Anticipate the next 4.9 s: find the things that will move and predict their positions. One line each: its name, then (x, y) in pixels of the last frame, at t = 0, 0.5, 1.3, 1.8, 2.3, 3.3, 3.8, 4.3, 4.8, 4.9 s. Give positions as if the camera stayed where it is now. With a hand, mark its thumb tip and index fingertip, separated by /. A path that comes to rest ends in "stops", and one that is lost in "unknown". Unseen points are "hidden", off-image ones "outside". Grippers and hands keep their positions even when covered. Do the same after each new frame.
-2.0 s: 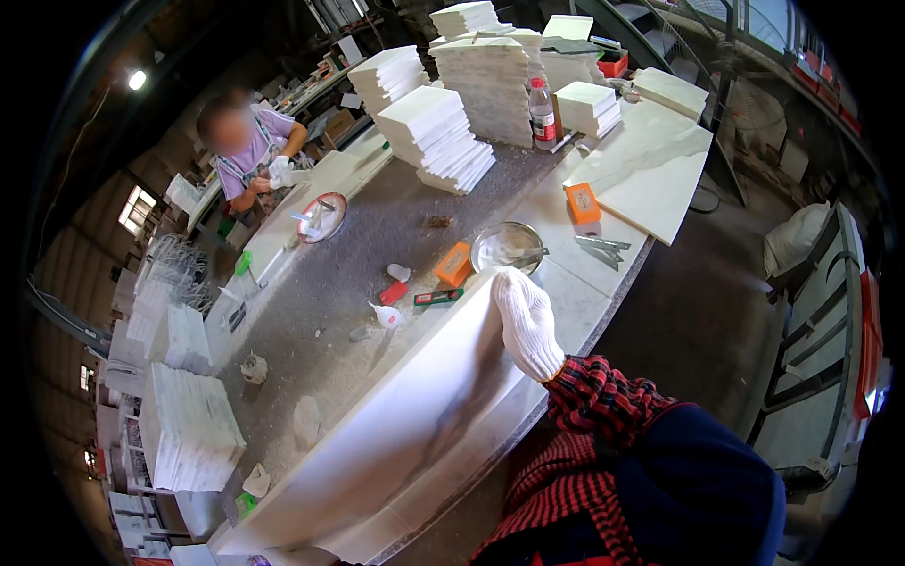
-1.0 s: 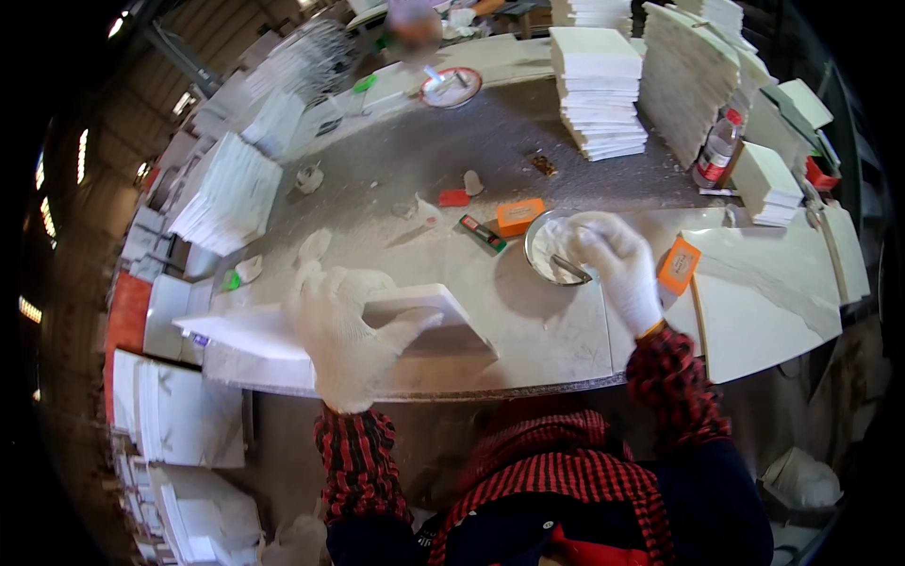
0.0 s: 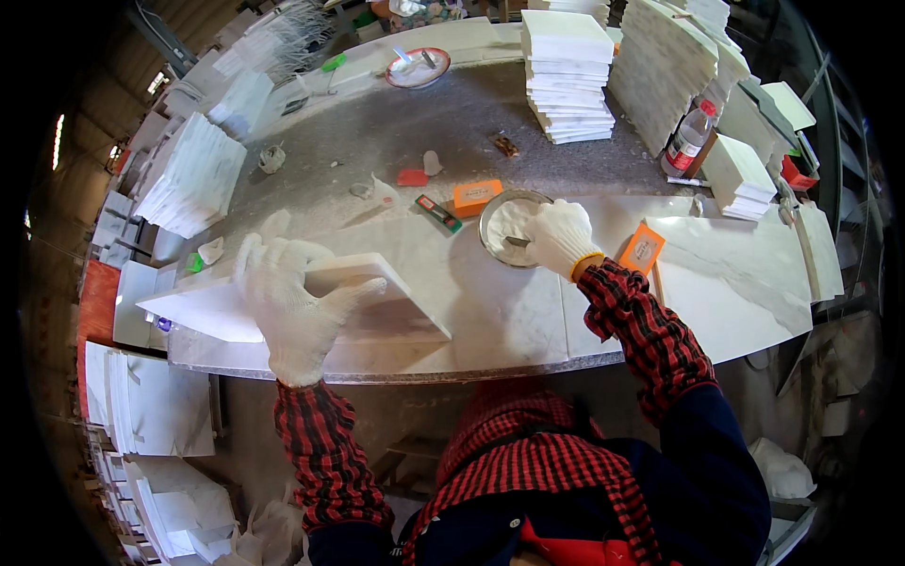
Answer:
large white marble tile: (346, 308) (253, 324) (247, 323) (244, 311) (239, 317) (235, 314) (235, 306) (242, 298) (249, 313) (251, 313)
thin metal scraper blade: (520, 242) (521, 241) (524, 247) (510, 192) (327, 245) (370, 262) (348, 247) (337, 245) (429, 264) (445, 267)
left hand: (373, 280)/(326, 266) (371, 287)/(325, 271) (381, 289)/(328, 274) (384, 282)/(329, 266) (379, 297)/(328, 244) (378, 295)/(310, 215) (380, 295)/(308, 215) (385, 283)/(312, 201) (372, 260)/(322, 207) (354, 246)/(327, 213)
right hand: (535, 242)/(545, 238) (546, 233)/(553, 236) (546, 234)/(552, 230) (535, 195)/(531, 196) (348, 220)/(365, 238) (397, 236)/(421, 232) (369, 237)/(393, 230) (347, 229)/(368, 230) (483, 221)/(464, 247) (467, 261)/(442, 268)

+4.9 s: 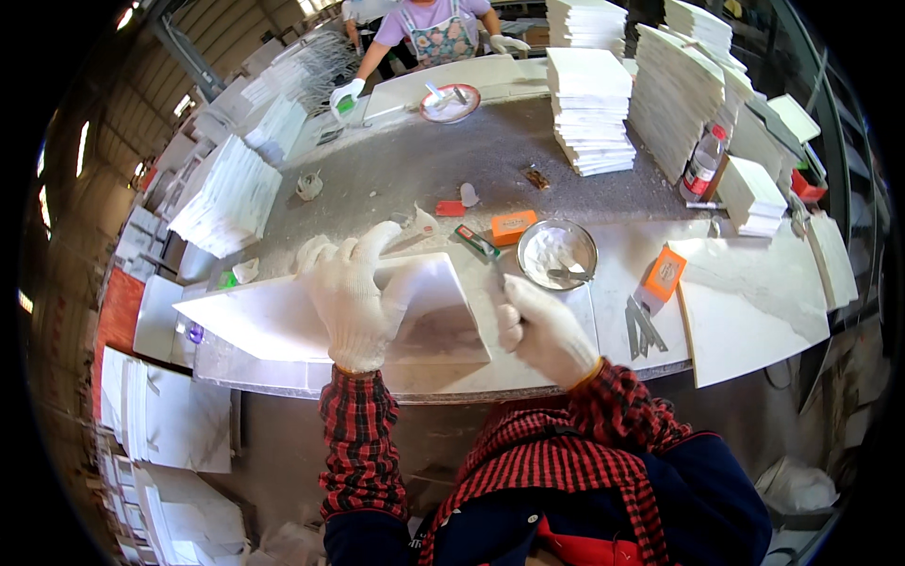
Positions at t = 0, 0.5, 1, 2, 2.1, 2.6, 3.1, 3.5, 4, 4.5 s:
thin metal scraper blade: (501, 280) (452, 262) (461, 283) (463, 265) (450, 261) (460, 264) (444, 245) (455, 255) (448, 256) (440, 265)
left hand: (415, 262)/(389, 230) (380, 260)/(387, 248) (381, 263)/(387, 250) (376, 253)/(382, 246) (378, 252)/(384, 245) (381, 248)/(386, 244) stops
right hand: (514, 280)/(491, 287) (464, 289)/(446, 262) (471, 301)/(451, 281) (476, 286)/(455, 267) (464, 287)/(445, 264) (466, 282)/(450, 261) (455, 269)/(437, 247) (461, 282)/(446, 258) (459, 281)/(439, 255) (452, 287)/(434, 257)

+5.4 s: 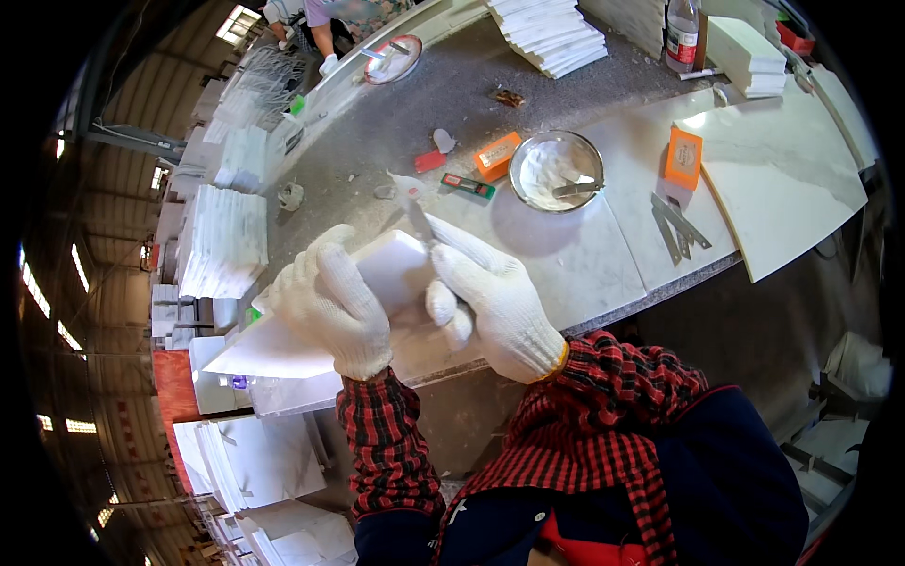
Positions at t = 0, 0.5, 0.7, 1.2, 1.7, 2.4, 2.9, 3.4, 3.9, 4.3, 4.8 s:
thin metal scraper blade: (421, 226) (401, 217) (406, 220) (404, 236) (406, 242) (438, 235) (410, 208) (414, 199) (384, 183) (423, 195) (477, 188)
left hand: (332, 243)/(342, 233) (334, 245)/(345, 237) (330, 244)/(343, 236) (329, 246)/(343, 238) (324, 253)/(340, 247) (333, 252)/(345, 243) (332, 226)/(348, 222) (335, 227)/(350, 221) (336, 231)/(346, 219) (389, 224)/(355, 203) (404, 230)/(363, 220)
right hand: (439, 248)/(416, 219) (423, 239)/(398, 219) (427, 246)/(405, 223) (425, 255)/(398, 229) (432, 261)/(399, 236) (465, 247)/(424, 229) (437, 221)/(404, 201) (439, 221)/(410, 204) (417, 197)/(387, 189) (452, 218)/(426, 207) (509, 208)/(481, 200)

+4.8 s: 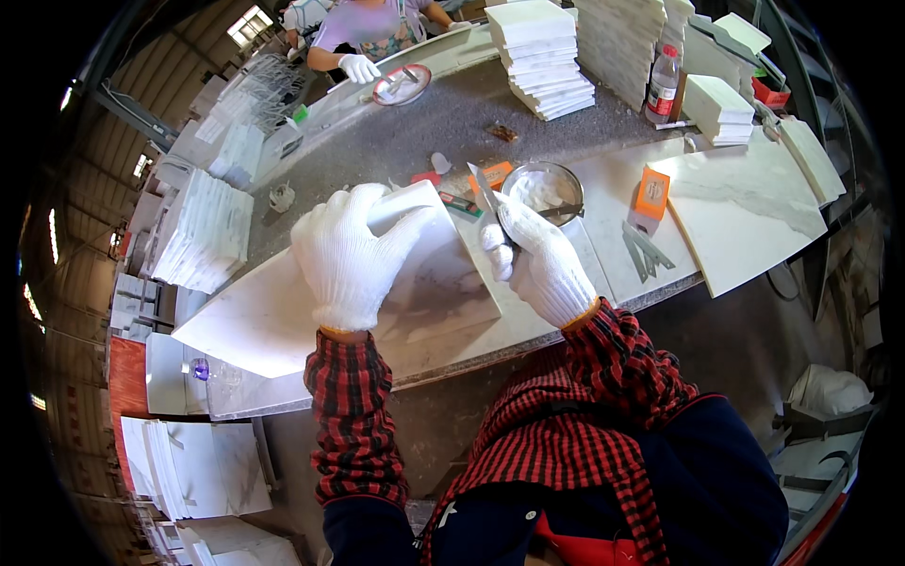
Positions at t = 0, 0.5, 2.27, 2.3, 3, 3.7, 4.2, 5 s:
large white marble tile: (308, 300) (370, 299) (382, 283) (381, 284) (389, 267) (339, 265) (301, 317) (323, 339)
thin metal scraper blade: (484, 188) (492, 199) (402, 176) (404, 178) (500, 192) hidden hidden hidden
left hand: (418, 214)/(381, 201) (418, 174)/(391, 211) (362, 155)/(371, 175) (360, 157)/(370, 175) (378, 138)/(376, 150) (417, 143)/(419, 154) (433, 243)/(421, 224) (188, 343)/(198, 334)
right hand: (510, 207)/(485, 200) (509, 205)/(496, 224) (409, 163)/(430, 175) (408, 167)/(429, 178) (501, 218)/(493, 207) (444, 232)/(451, 221) (519, 268)/(533, 237) (570, 269)/(541, 273)

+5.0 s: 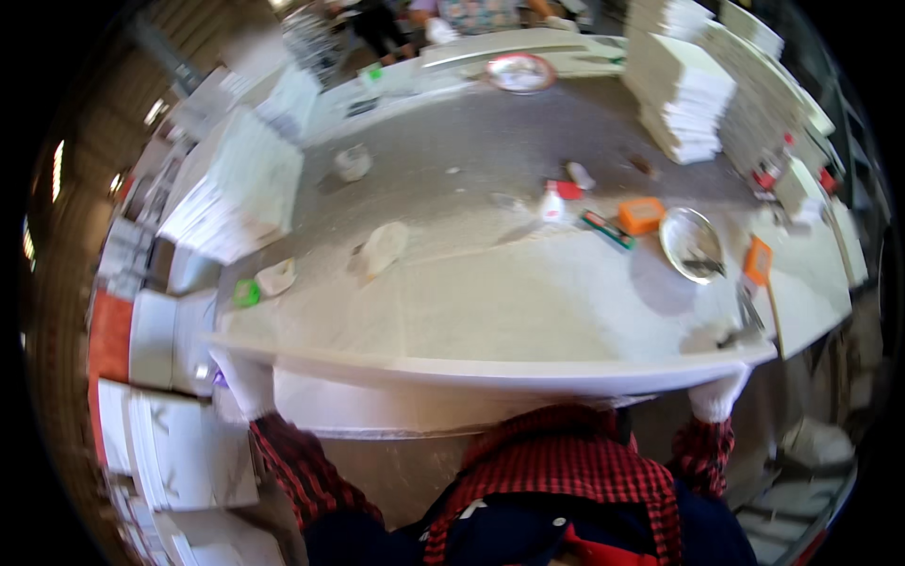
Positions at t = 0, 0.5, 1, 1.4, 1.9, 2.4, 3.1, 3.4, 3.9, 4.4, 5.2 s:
large white marble tile: (481, 379) (499, 371) (498, 394) (523, 389) (500, 394) (557, 358) (560, 366) (556, 364) stops
thin metal scraper blade: hidden hidden hidden hidden (617, 263) (699, 246) (699, 260) stops
orange sanding block: (641, 215) (641, 215) (641, 215) (641, 215) (641, 215) (641, 215) (641, 215) (630, 215) (641, 219) (625, 260) (602, 234)
left hand: (208, 339)/(221, 326) (246, 399)/(242, 393) (309, 454)/(314, 437) (329, 446)/(335, 437) (331, 446)/(334, 441) (536, 293)/(524, 286) (539, 285)/(528, 294) (537, 287)/(530, 295) (543, 286)/(532, 297) stops
right hand: (749, 332)/(717, 329) (659, 278)/(629, 286) (609, 283)/(600, 288) (616, 276)/(605, 285) (628, 274)/(611, 279) (714, 258)/(713, 248) (658, 212)/(649, 201) (635, 229)/(617, 202) (643, 203)/(623, 195) (619, 244)/(611, 228) (596, 217)/(592, 219)

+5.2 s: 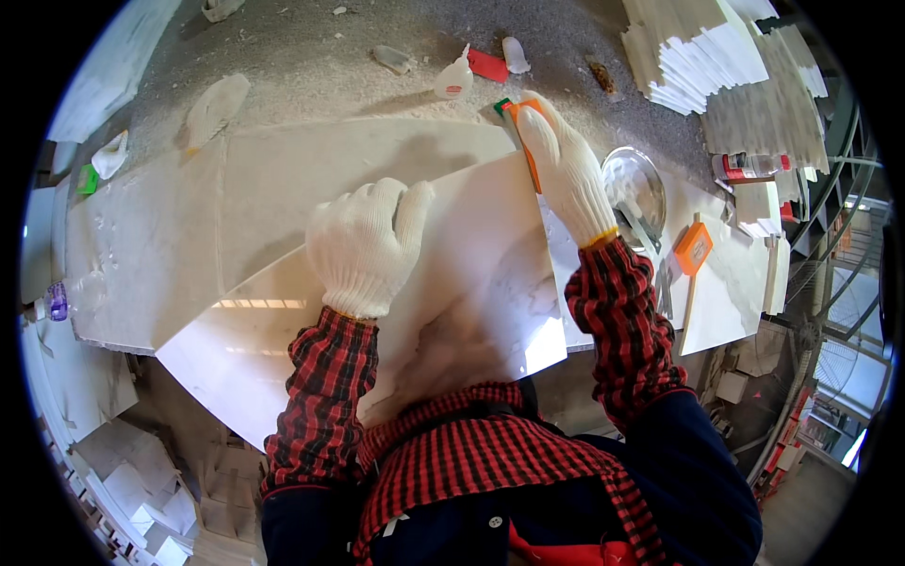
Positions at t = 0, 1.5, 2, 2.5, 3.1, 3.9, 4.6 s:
large white marble tile: (400, 304) (398, 316) (391, 318) (386, 316) (396, 312) (401, 308) (461, 267)
orange sanding block: (525, 146) (544, 198) (517, 134) (536, 129) (562, 103) (530, 108) (530, 108)
small brown piece: (601, 75) (601, 75) (601, 75) (601, 75) (601, 75) (601, 75) outside
left hand: (419, 188)/(400, 208) (414, 188)/(393, 209) (415, 184)/(398, 204) (404, 184)/(394, 186) (399, 187)/(400, 173) (385, 200)/(388, 188) (384, 207)/(388, 188)
right hand: (526, 120)/(518, 120) (554, 165)/(539, 151) (527, 108)/(520, 94) (527, 129)/(501, 121) (546, 107)/(537, 103) (592, 86)/(607, 89) (570, 7)/(573, 9)

